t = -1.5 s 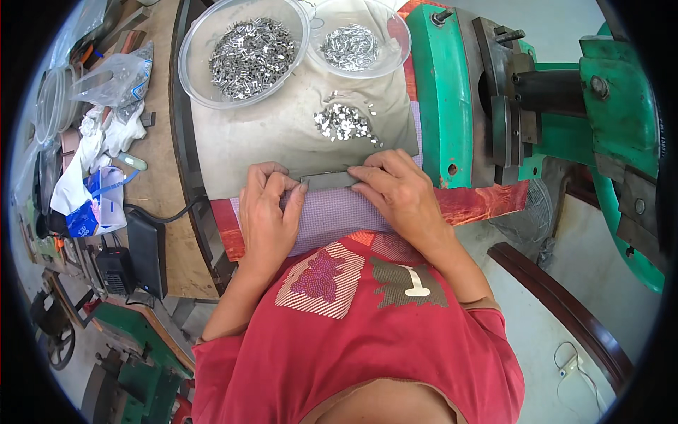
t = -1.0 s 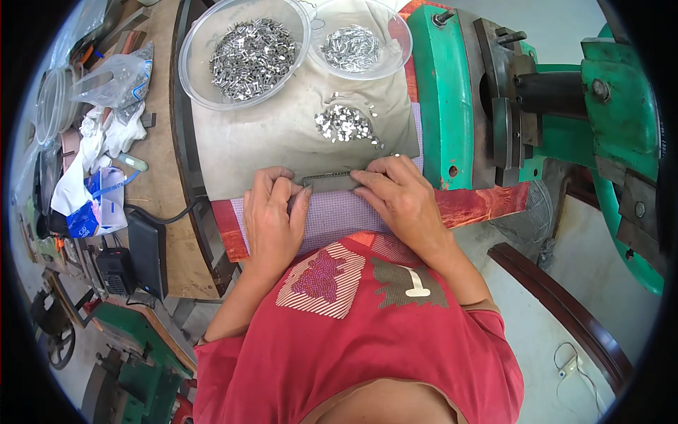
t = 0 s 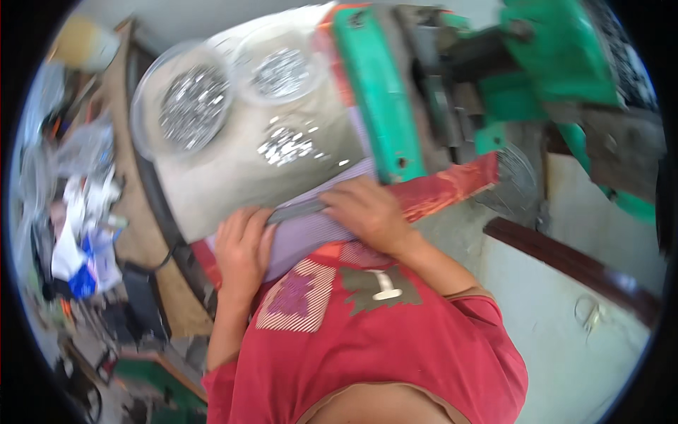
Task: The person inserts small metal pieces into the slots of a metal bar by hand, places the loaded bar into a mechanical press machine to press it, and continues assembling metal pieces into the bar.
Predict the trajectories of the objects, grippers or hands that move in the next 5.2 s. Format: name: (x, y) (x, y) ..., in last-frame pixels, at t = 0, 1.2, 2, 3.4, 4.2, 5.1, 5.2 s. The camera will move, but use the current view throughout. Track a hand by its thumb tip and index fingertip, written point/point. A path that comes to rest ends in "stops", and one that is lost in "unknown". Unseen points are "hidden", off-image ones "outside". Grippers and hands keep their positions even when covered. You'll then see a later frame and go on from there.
slotted dark metal bar: (297, 213) (480, 159) (483, 178) (459, 122) hidden (457, 117) (450, 98)
flat dark metal cover strip: (297, 210) (480, 156) (483, 177) (459, 121) hidden (457, 116) (451, 98)
left hand: (268, 229)/(264, 214) (435, 130)/(452, 117) (459, 152)/(458, 147) (421, 148)/(445, 128) unknown
right hand: (327, 215)/(323, 198) (466, 175)/(480, 170) (465, 198)/(477, 196) (434, 152)/(452, 144) (454, 109)/(453, 101) (458, 109)/(451, 100) (463, 113)/(460, 106)

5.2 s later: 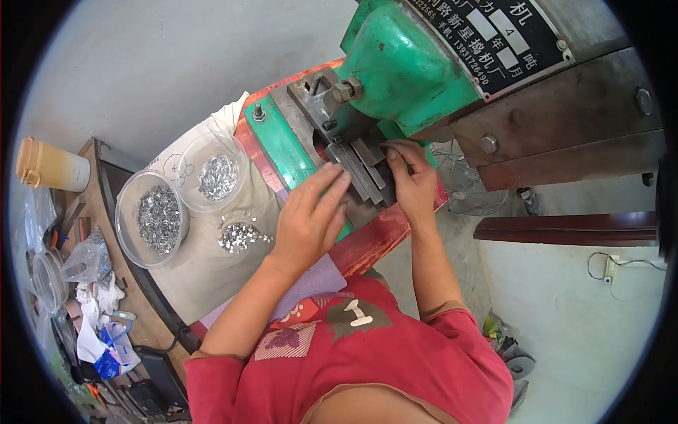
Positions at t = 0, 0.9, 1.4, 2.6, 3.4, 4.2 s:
left hand: (338, 207)/(345, 175) (356, 206)/(323, 144) (352, 176)/(317, 119) (356, 168)/(319, 113) stops
right hand: (386, 155)/(382, 149) (590, 156)/(594, 152) (598, 145)/(602, 138) (602, 112)/(605, 104) (607, 70)/(606, 61) unknown

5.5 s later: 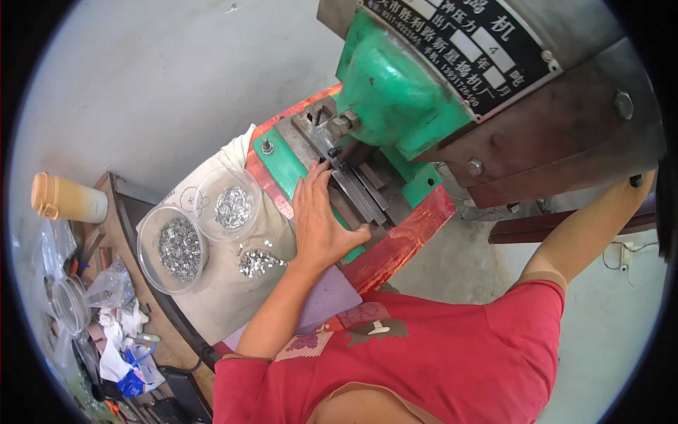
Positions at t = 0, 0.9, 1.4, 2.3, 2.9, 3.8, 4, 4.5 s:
slotted dark metal bar: (363, 195) (363, 195) (363, 195) (363, 195) (363, 195) (363, 195) (367, 196) (396, 228)
flat dark metal cover strip: (366, 193) (366, 193) (366, 193) (366, 193) (366, 193) (366, 193) (369, 194) (399, 226)
green press handwheel: hidden hidden hidden (598, 164) (581, 161) stops
left hand: (359, 224)/(328, 170) (359, 224)/(331, 174) (360, 223)/(328, 170) (372, 246)/(368, 205) (373, 268)/(388, 252) (354, 242)/(333, 207) (358, 247)/(338, 214) (352, 263)/(347, 238)

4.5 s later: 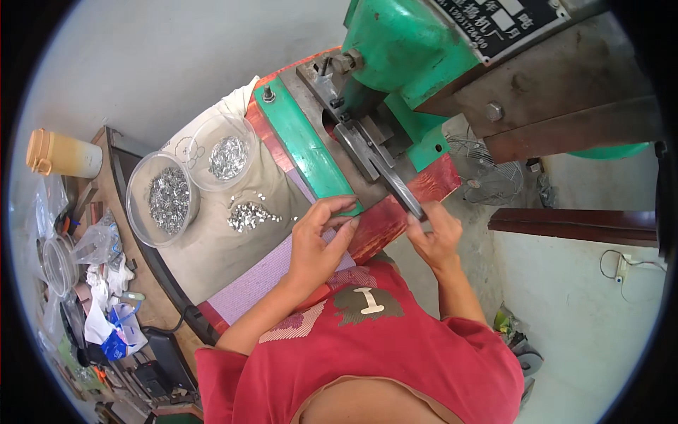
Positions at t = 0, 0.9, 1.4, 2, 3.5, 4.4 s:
slotted dark metal bar: (400, 191) (242, 260) (239, 259) (234, 262) (158, 193) (137, 195)
flat dark metal cover strip: (404, 189) (241, 255) (261, 236) (247, 248) (159, 184) (167, 162)
left hand: (350, 225)/(348, 197) (229, 270)/(227, 261) (211, 270)/(229, 260) (206, 268)/(227, 259) (146, 210)/(158, 200) (132, 221)/(146, 197)
right hand: (406, 215)/(416, 214) (266, 258)/(248, 238) (276, 244)/(266, 226) (254, 256)/(238, 233) (175, 170)/(163, 172) (172, 173)/(172, 164)

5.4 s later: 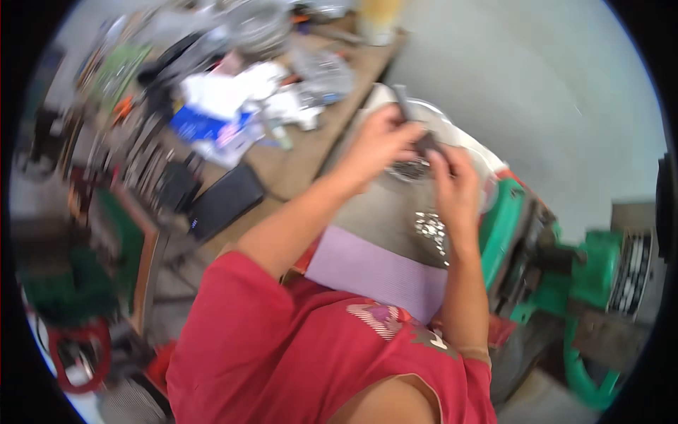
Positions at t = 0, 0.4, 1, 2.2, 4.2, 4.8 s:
slotted dark metal bar: (404, 110) (408, 106) (424, 131) (437, 263) (418, 259) (416, 265)
flat dark metal cover strip: (428, 145) (444, 134) (454, 135) (434, 275) hidden (438, 278)
left hand: (420, 125)/(420, 121) (418, 121)/(406, 121) (433, 144)/(428, 141) (450, 282)/(439, 268) (402, 267)/(415, 253) (406, 270)/(410, 253)
right hand: (430, 156)/(429, 146) (443, 142)/(443, 137) (446, 139)/(454, 131) (433, 277)/(436, 267) unknown

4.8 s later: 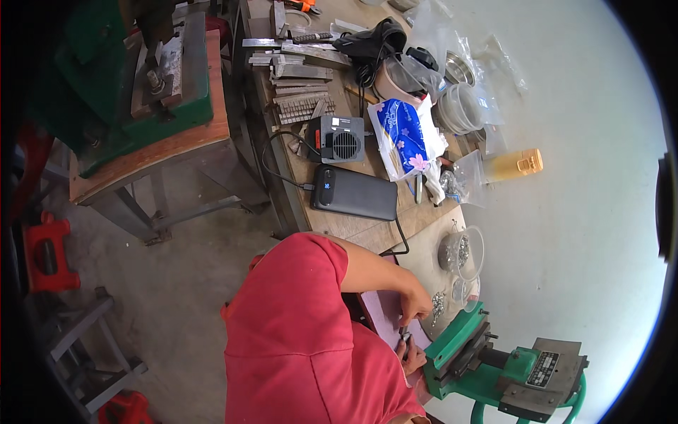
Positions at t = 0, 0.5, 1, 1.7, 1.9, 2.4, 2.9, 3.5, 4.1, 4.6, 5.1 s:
left hand: (395, 327)/(403, 317) (381, 324)/(392, 319) (383, 329)/(393, 323) (398, 324)/(405, 325) (400, 327)/(405, 327) (403, 326)/(405, 324) (402, 328)/(407, 327) (404, 328)/(407, 327) (401, 325)/(405, 324) (445, 307)/(450, 304) (442, 299)/(449, 299)
right hand: (399, 344)/(409, 338) (391, 344)/(401, 337) (398, 347)/(411, 341) (415, 338)/(419, 337) (423, 337)/(426, 336) (425, 331)/(432, 327) (427, 334)/(432, 330) (420, 331)/(423, 328) (419, 328)/(423, 330) (420, 323)/(425, 319) (517, 376)/(512, 358)

